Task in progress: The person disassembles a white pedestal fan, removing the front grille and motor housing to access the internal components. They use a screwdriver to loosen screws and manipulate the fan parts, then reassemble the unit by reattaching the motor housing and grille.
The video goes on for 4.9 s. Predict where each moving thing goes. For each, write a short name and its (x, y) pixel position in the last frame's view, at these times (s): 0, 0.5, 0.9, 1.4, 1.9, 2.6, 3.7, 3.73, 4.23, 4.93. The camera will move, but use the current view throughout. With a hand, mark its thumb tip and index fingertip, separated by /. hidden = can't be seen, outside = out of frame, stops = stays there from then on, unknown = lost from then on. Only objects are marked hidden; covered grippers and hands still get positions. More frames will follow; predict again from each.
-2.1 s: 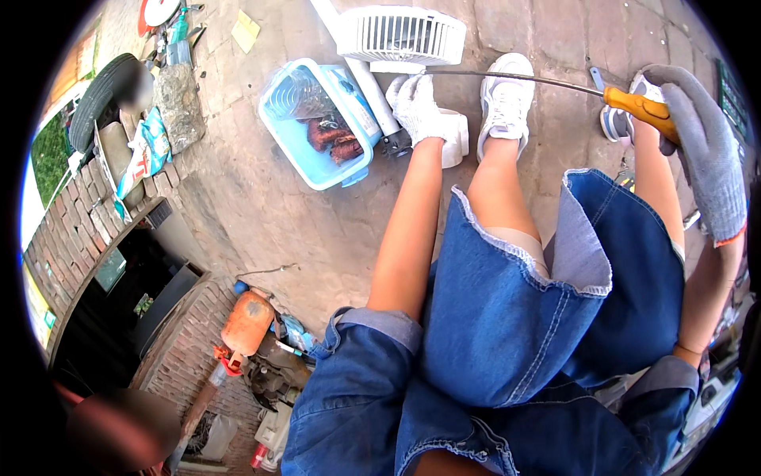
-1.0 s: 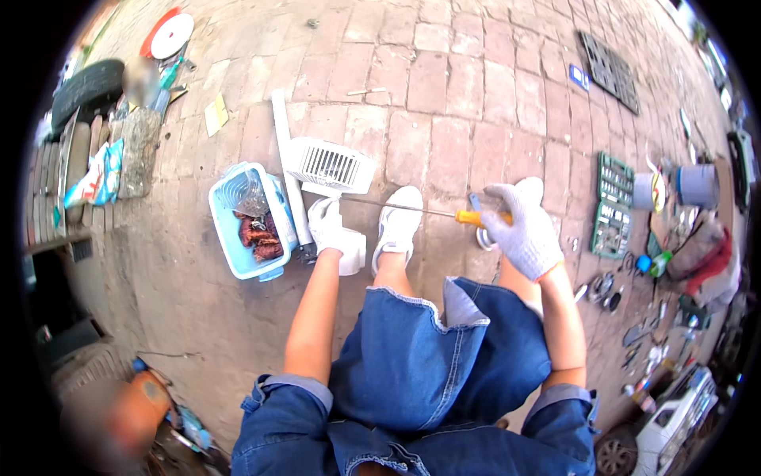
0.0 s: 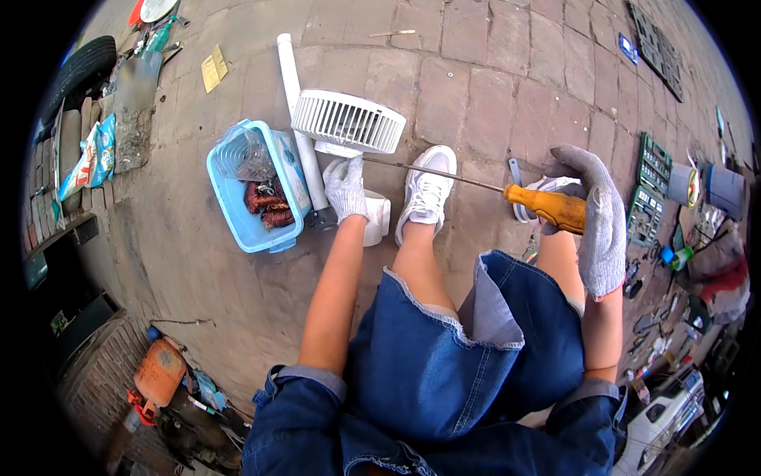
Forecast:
long screwdriver with yellow handle: (509, 193) (495, 195) (497, 196) (508, 193) (504, 197) (520, 214) (601, 151) (598, 140) (500, 146) (500, 146)
white fan head with round grille: (347, 123) (346, 121) (343, 123) (349, 120) (342, 122) (370, 129) (366, 131) (365, 131) (369, 127) (395, 122)
white cylindrical fan housing: (375, 217) (372, 216) (371, 217) (367, 217) (370, 218) (387, 216) (356, 223) (356, 224) (378, 222) (381, 192)
left hand: (356, 160)/(354, 161) (353, 157)/(353, 160) (351, 157)/(351, 158) (362, 157)/(365, 155) (352, 152)/(352, 153) (369, 156)/(376, 153) (373, 162)/(365, 162) (373, 162)/(365, 161) (373, 176)/(359, 162) (386, 182)/(371, 162)
right hand: (576, 191)/(558, 169) (538, 229)/(561, 185) (558, 224)/(569, 184) (549, 222)/(571, 181) (560, 221)/(560, 171) (576, 221)/(576, 178) (646, 159)/(652, 148) (639, 151)/(643, 141) (451, 174)/(456, 171) (409, 159)/(416, 154)

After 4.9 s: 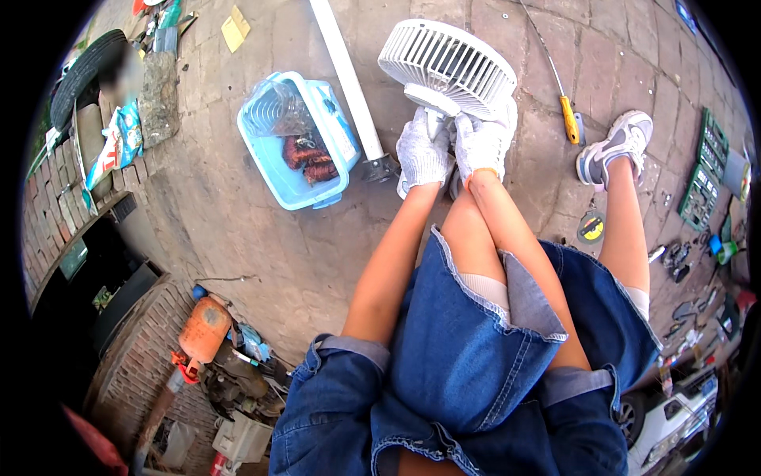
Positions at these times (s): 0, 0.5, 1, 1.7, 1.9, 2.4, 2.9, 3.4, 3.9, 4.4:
white cylindrical fan housing: (435, 143) (426, 155) (426, 158) (427, 159) (424, 160) (425, 176) (388, 170) (378, 162) (366, 150) (359, 130)
left hand: (441, 132)/(422, 110) (449, 125)/(434, 110) (448, 127)/(430, 107) (451, 126)/(427, 103) (453, 120)/(432, 102) (433, 117)/(422, 102) (416, 117)/(403, 106) (422, 107)/(411, 97) (415, 111)/(399, 103) (414, 106)/(398, 97)
right hand: (466, 107)/(473, 102) (464, 121)/(465, 107) (473, 107)/(459, 125) (469, 107)/(469, 111) (469, 107)/(481, 110) (454, 86)/(454, 100) (436, 92)/(443, 99) (444, 95)/(444, 88) (431, 87)/(432, 84) (443, 78)/(446, 78)

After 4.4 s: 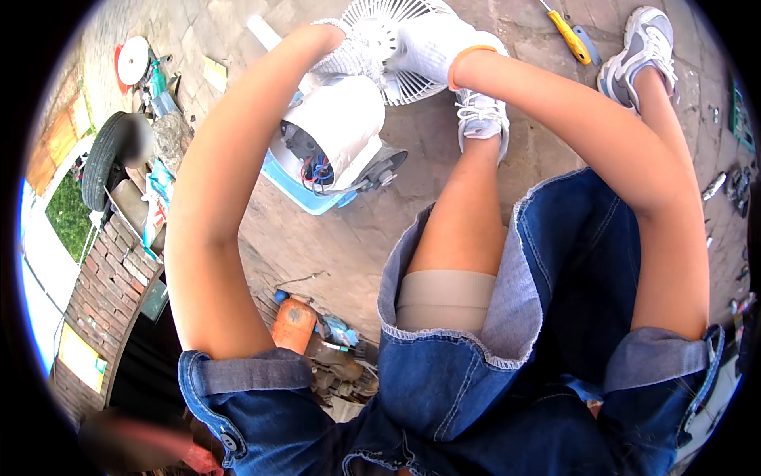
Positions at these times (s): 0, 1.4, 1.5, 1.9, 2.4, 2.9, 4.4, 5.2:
white fan head with round grille: (396, 42) (378, 60) (382, 59) stops
white cylindrical fan housing: (334, 131) (341, 158) (350, 155) (369, 162) (370, 160) stops
left hand: (376, 86)/(364, 81) (371, 110)/(365, 107) (380, 110)/(373, 106) (391, 101)/(387, 100) (360, 111)/(369, 110) (354, 175)/(336, 113) (348, 173)/(349, 123) (351, 174)/(350, 121)
right hand: (399, 44)/(407, 40) (384, 78)/(387, 75) (393, 71)/(397, 69) (402, 72)/(405, 70) (387, 75)/(394, 77) (388, 73)/(401, 75) (393, 79)/(403, 92) (396, 72)/(400, 93)

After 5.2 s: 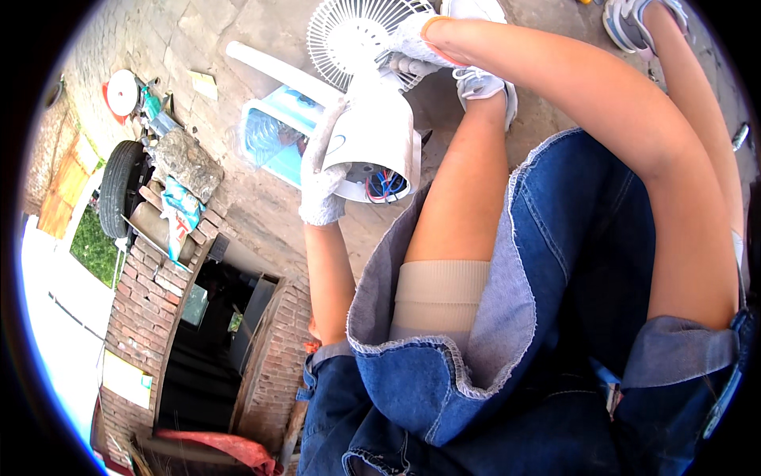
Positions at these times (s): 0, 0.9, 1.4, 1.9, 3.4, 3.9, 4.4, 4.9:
white fan head with round grille: (366, 39) (363, 42) (375, 39) (363, 36) (284, 371) (220, 227) (198, 264) (166, 463)
white cylindrical fan housing: (371, 140) (368, 143) (366, 142) (326, 166) (339, 335) (343, 348) (385, 339) (329, 378)
white fan pole with gray mount: (289, 75) (289, 75) (289, 75) (289, 75) (377, 330) (380, 341) (443, 319) (442, 328)
left hand: (345, 163)/(339, 105) (344, 166)/(336, 106) (332, 166)/(336, 106) (274, 212)/(280, 136) (298, 337)/(311, 306) (321, 357)/(302, 319) (393, 347)/(314, 322) (299, 388)/(257, 366)
right hand: (381, 45)/(389, 65) (381, 46)/(394, 60) outside outside (342, 367)/(237, 394) (236, 289)/(235, 116) (214, 327)/(219, 216) unknown

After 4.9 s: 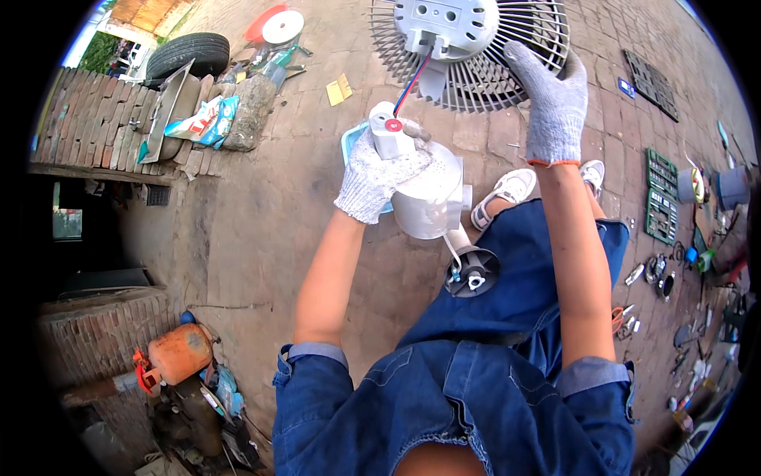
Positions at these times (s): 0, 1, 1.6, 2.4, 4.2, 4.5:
white fan head with round grille: (467, 38) (534, 28) (604, 4) (544, 99) (585, 116) (585, 116)
white cylindrical fan housing: (424, 188) (345, 199) (279, 198) (377, 177) (557, 156) (572, 159)
white fan pole with gray mount: (464, 253) (386, 237) (344, 226) (358, 249) (486, 194) (489, 197)
left hand: (426, 160)/(416, 131) (390, 148)/(401, 120) (363, 142)/(362, 105) (427, 141)/(424, 151) (521, 173)/(507, 169) (524, 171)/(514, 168)
right hand: (515, 51)/(531, 40) (574, 34)/(604, 8) unknown

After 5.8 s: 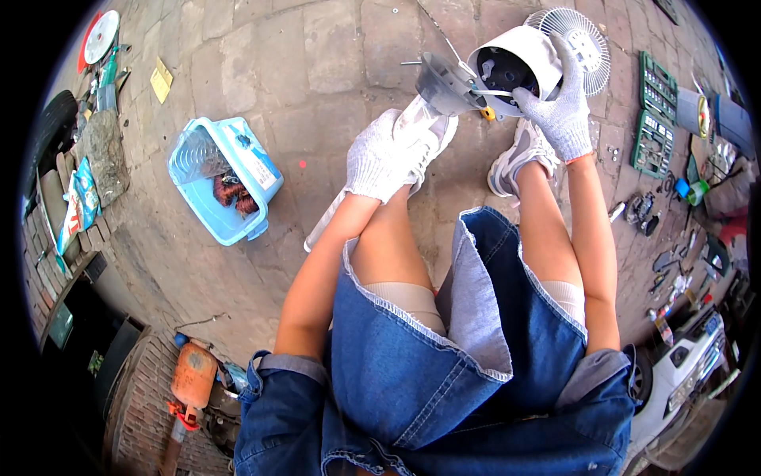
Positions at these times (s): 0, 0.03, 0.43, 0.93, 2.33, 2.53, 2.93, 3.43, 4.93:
white cylindrical fan housing: (516, 69) (515, 69) (529, 65) (507, 56) (511, 75) stops
white fan pole with gray mount: (392, 143) (391, 143) (386, 141) (381, 149) (371, 177) (373, 184) (376, 187) (377, 188) (362, 166)
left hand: (431, 139)/(404, 124) (429, 139)/(403, 124) (418, 144)/(393, 125) (393, 155)/(398, 157) (396, 151)/(410, 179) (400, 149)/(404, 198) (416, 152)/(415, 202) (418, 155)/(415, 205) (397, 177)/(384, 181)
right hand: (519, 91)/(553, 39) (517, 92)/(552, 38) (520, 82)/(564, 38) (503, 55)/(547, 23) (480, 133)/(483, 86) (487, 131)/(487, 88) (491, 134)/(492, 89) (491, 134)/(490, 90) (491, 127)/(480, 88)

